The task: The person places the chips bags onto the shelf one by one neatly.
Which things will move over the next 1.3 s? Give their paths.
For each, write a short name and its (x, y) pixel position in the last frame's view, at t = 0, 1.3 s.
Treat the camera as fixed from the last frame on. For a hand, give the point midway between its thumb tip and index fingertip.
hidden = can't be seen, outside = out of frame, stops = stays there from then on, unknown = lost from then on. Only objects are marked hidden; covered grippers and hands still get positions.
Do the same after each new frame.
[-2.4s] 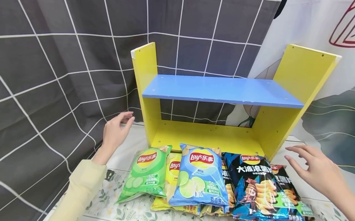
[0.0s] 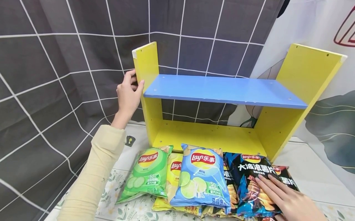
black and blue Lay's chips bag: (255, 185) (262, 163)
right hand: (260, 200) (285, 184)

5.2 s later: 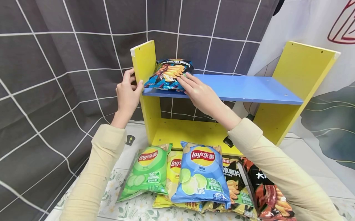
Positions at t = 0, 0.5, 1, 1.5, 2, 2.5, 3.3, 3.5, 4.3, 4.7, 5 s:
light blue lime Lay's chips bag: (201, 174) (201, 174) (201, 174) (201, 174) (201, 174) (201, 174) (203, 171) (204, 171) (205, 171) (206, 169) (210, 164)
right hand: (184, 84) (179, 91) (183, 97) (190, 119) (193, 150) (200, 182) (204, 182) (208, 181) (212, 181) (217, 173) (225, 171)

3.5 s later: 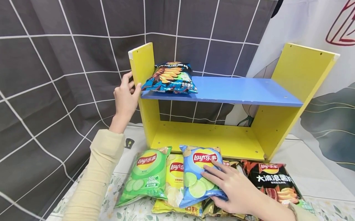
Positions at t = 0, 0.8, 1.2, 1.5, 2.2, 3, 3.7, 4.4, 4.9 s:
light blue lime Lay's chips bag: (204, 175) (205, 175) (205, 173) (209, 168) (224, 148) (233, 95) (223, 82) (220, 83) (220, 83)
right hand: (208, 186) (212, 185) (217, 178) (225, 175) (250, 166) (257, 103) (241, 82) (232, 84) (230, 92)

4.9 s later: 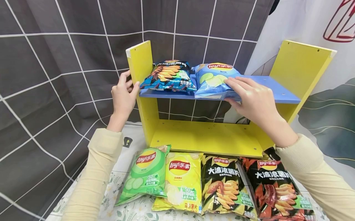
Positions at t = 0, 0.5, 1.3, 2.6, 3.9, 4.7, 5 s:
right hand: (229, 89) (229, 82) (225, 81) (239, 132) (269, 197) (278, 212) (278, 214)

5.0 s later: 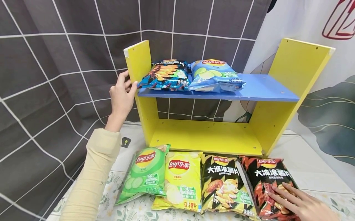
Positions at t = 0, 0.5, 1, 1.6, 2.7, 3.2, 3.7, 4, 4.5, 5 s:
black and red Lay's chips bag: (273, 187) (273, 188) (273, 185) (275, 184) hidden (299, 134) (289, 91) (278, 80) (269, 74) (263, 73)
right hand: (276, 214) (273, 214) (274, 208) (284, 211) unknown

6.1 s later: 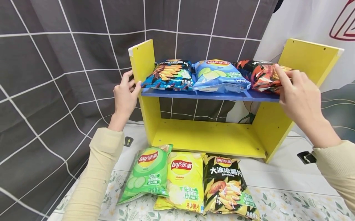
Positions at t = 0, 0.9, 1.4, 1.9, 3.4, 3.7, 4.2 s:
right hand: (284, 75) (278, 85) (274, 99) (263, 126) (228, 196) (227, 201) (227, 206)

